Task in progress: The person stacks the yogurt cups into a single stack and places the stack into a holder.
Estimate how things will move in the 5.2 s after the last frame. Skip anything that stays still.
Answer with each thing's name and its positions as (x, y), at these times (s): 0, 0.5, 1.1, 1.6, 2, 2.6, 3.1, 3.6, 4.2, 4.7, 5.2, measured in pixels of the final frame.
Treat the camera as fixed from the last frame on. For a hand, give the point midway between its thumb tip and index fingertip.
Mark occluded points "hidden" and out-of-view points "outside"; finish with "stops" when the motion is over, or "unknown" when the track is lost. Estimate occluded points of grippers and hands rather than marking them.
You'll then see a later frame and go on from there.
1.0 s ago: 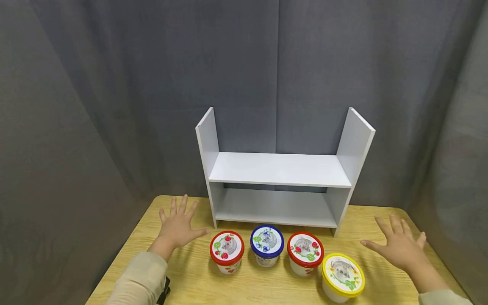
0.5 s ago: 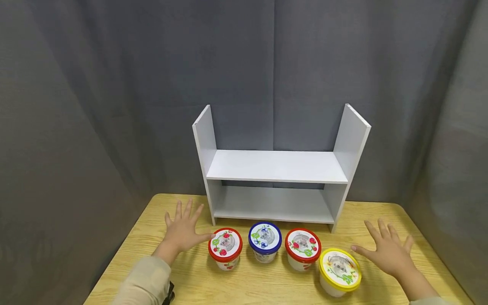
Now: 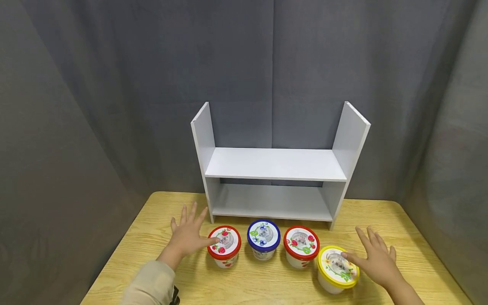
strawberry yogurt cup with red lid: (225, 247) (225, 247) (225, 247) (225, 247) (225, 246) (225, 245) (224, 245) (223, 241) (230, 233) (252, 233) (277, 230)
right hand: (344, 235) (339, 246) (337, 256) (339, 258) (340, 259) stops

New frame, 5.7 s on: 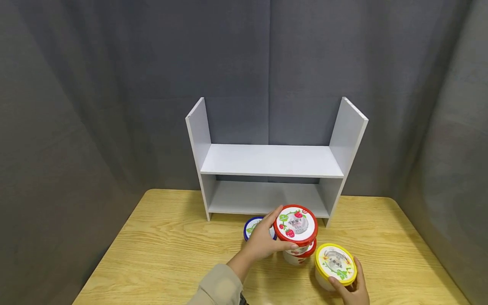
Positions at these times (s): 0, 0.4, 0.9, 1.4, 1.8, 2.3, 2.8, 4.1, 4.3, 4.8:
strawberry yogurt cup with red lid: (295, 230) (308, 234) (328, 241) (340, 248) (344, 252) stops
left hand: (288, 219) (301, 222) (321, 229) (333, 236) (337, 238) (340, 240) (334, 235) (280, 220) (272, 221) (260, 222)

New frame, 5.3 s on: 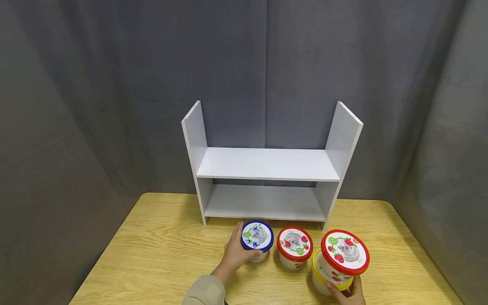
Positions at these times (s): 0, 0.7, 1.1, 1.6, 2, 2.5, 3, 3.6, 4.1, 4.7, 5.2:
blueberry yogurt cup with blue lid: (257, 240) (257, 240) (256, 240) (252, 237) (255, 231) (270, 224) (293, 216) (319, 217) (339, 223) (350, 231) (356, 236)
left hand: (252, 231) (252, 233) (253, 233) (250, 229) (252, 223) (265, 215) (285, 207) (311, 205) (328, 208) (340, 217) (346, 220)

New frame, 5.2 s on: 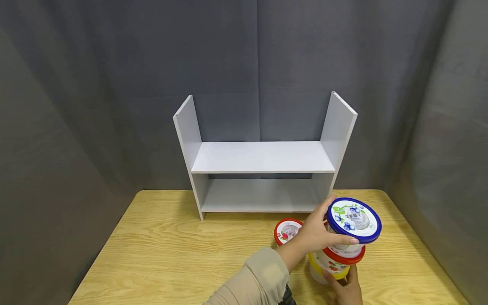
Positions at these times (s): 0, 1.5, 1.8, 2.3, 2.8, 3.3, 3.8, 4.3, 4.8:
strawberry yogurt cup with red lid: (289, 235) (289, 235) (289, 235) (289, 235) (290, 239) (289, 239) (289, 241) (284, 236) (283, 224)
left hand: (341, 211) (298, 215) (289, 220) (286, 228) (287, 230) (288, 230) (287, 231) (282, 225) (280, 213)

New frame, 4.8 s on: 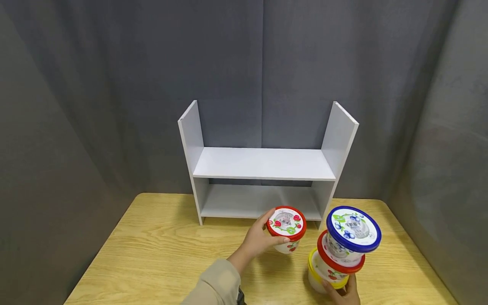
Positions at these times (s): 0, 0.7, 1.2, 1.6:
strawberry yogurt cup with red lid: (286, 229) (289, 205) (297, 194) (312, 185)
left hand: (280, 219) (282, 196) (290, 184) (302, 175)

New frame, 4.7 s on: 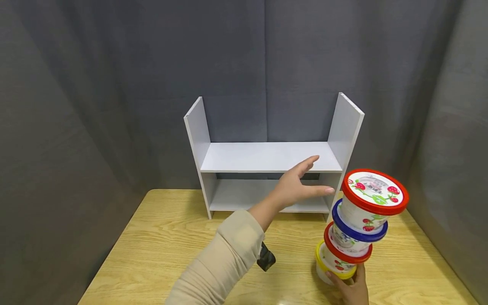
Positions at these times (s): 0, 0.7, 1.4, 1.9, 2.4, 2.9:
left hand: (321, 171) (272, 168) (222, 164) (201, 158) (200, 154) (200, 151)

